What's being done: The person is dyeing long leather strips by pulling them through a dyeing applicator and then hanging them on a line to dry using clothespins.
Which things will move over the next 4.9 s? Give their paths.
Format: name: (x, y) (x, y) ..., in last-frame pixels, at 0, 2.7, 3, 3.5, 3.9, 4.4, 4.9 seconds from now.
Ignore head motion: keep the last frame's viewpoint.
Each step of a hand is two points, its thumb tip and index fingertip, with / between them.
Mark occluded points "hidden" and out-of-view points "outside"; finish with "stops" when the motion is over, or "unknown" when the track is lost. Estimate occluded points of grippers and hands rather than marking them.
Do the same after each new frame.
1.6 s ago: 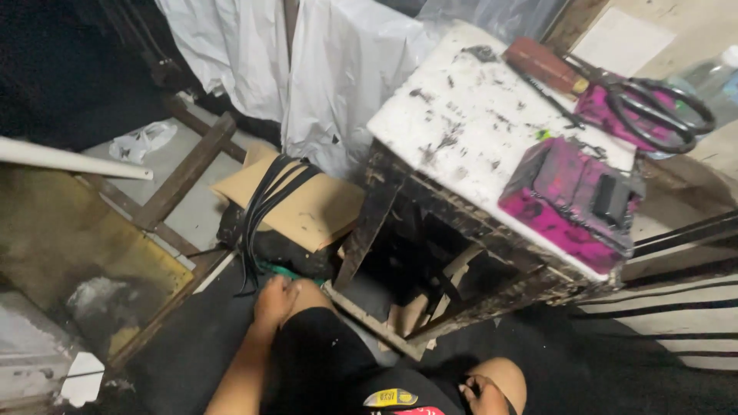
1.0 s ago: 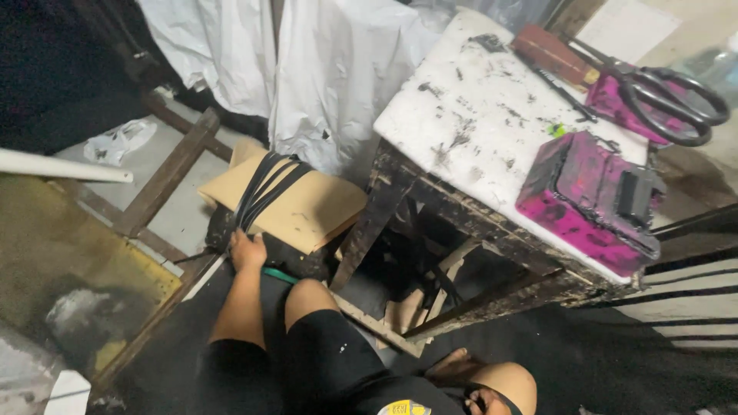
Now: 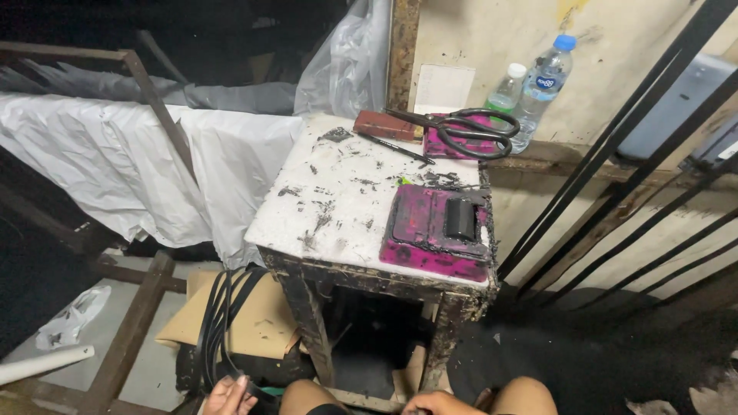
long black leather strip: (211, 334) (458, 375) (475, 367) (460, 294) (440, 295) (407, 278) (298, 194)
left hand: (245, 379)/(241, 377) (287, 397)/(288, 378) (441, 400)/(452, 348) (427, 313)/(422, 325) (403, 313)/(406, 304) (362, 294)/(361, 268) (212, 210)/(212, 195)
right hand: outside/(393, 411) (581, 362)/(562, 337) (546, 380)/(520, 348) (563, 254)/(561, 245) (550, 284)/(530, 245) (511, 288)/(508, 281) (517, 206)/(510, 194)

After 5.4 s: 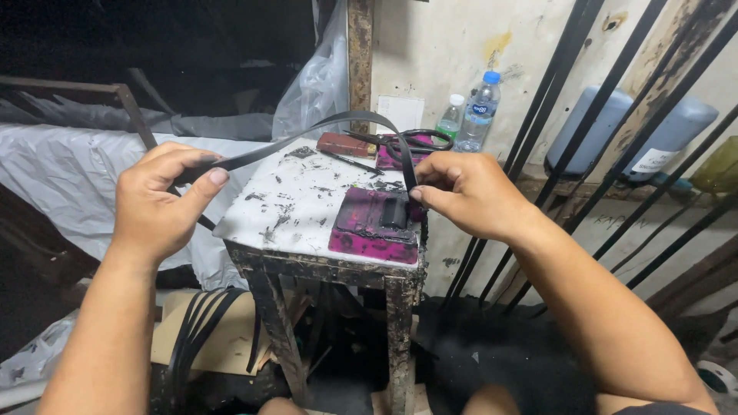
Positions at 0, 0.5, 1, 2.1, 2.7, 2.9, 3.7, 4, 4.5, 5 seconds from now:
long black leather strip: (259, 154) (278, 166) (272, 168) (199, 190) (298, 202) (322, 204) (251, 208) (400, 207) (413, 209) (422, 210)
left hand: (222, 173)/(217, 160) (246, 174)/(244, 164) (239, 176)/(237, 165) (147, 200)/(148, 186) (280, 207)/(280, 186) (342, 212)/(345, 189) (373, 211)/(380, 201) (374, 210)/(381, 200) (373, 211)/(382, 201) (381, 212)/(379, 210)
right hand: (415, 191)/(414, 185) (405, 199)/(405, 188) (404, 201)/(403, 194) (391, 206)/(376, 193) (388, 205)/(379, 204) (389, 206)/(380, 204) (418, 207)/(411, 205) (434, 207)/(430, 207) (480, 214)/(478, 215) (538, 225)/(536, 224)

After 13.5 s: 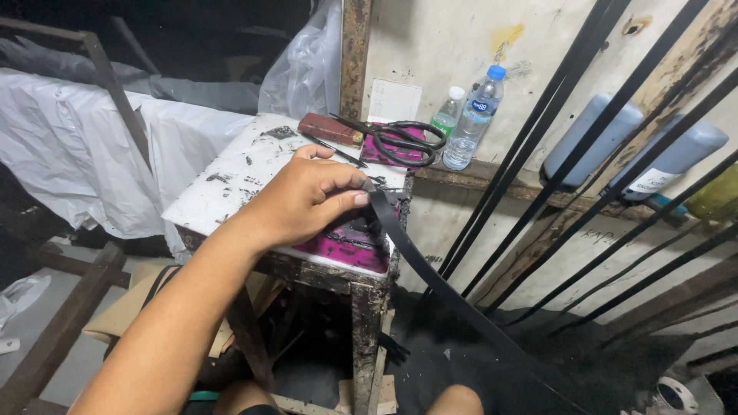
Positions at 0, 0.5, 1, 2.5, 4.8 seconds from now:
long black leather strip: (461, 305) (517, 358) (546, 410) outside hidden
left hand: (369, 201)/(370, 195) (399, 206)/(400, 195) (489, 177)/(471, 194) outside unknown

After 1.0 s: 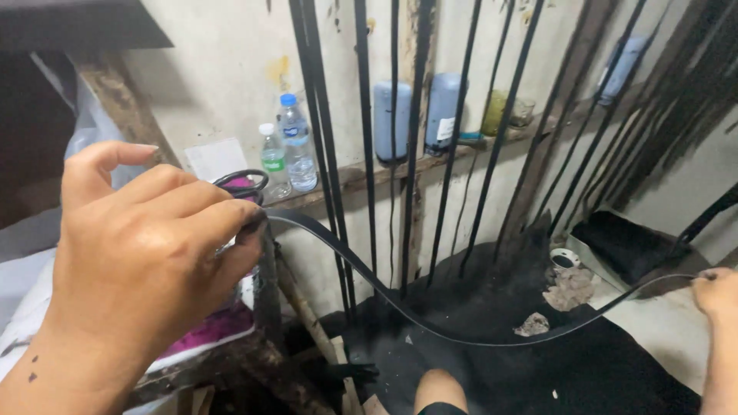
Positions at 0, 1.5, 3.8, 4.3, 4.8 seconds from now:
long black leather strip: (461, 341) (736, 111) outside outside outside
left hand: (251, 205)/(241, 226) outside/(722, 83) unknown
right hand: (693, 283)/(692, 278) outside outside outside unknown

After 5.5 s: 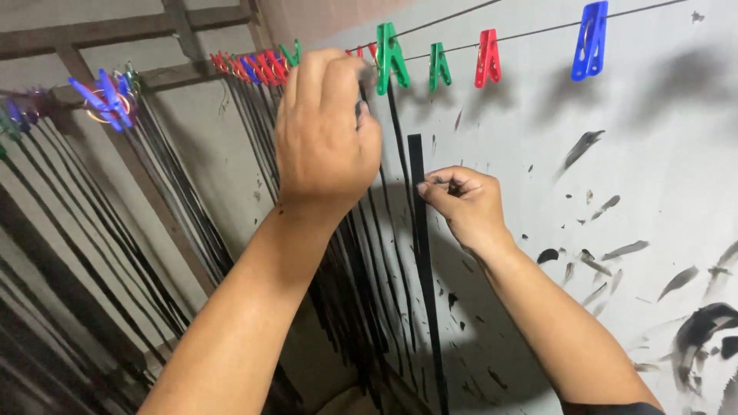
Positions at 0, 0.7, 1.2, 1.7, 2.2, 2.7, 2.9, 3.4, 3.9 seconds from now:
long black leather strip: (427, 277) (445, 243) (447, 238) (446, 230) (441, 229) (441, 229) (443, 230) (439, 226) (433, 236)
green clothespin: (438, 67) (438, 67) (426, 48) (426, 64) (424, 68) (424, 66) (423, 66) (408, 61) (408, 61)
left hand: (361, 116)/(366, 87) (422, 95)/(436, 38) (423, 67)/(420, 34) (416, 51)/(428, 48) (415, 54)/(426, 48) (415, 56)/(425, 46) (413, 56)/(423, 44) (377, 78)/(372, 56) (353, 122)/(354, 107)
right hand: (423, 185)/(427, 183) (452, 158)/(454, 158) (450, 153)/(451, 152) (446, 140)/(448, 144) (443, 133)/(446, 137) (440, 130)/(442, 133) (439, 130)/(442, 134) (434, 124)/(433, 102) (419, 120)/(416, 101)

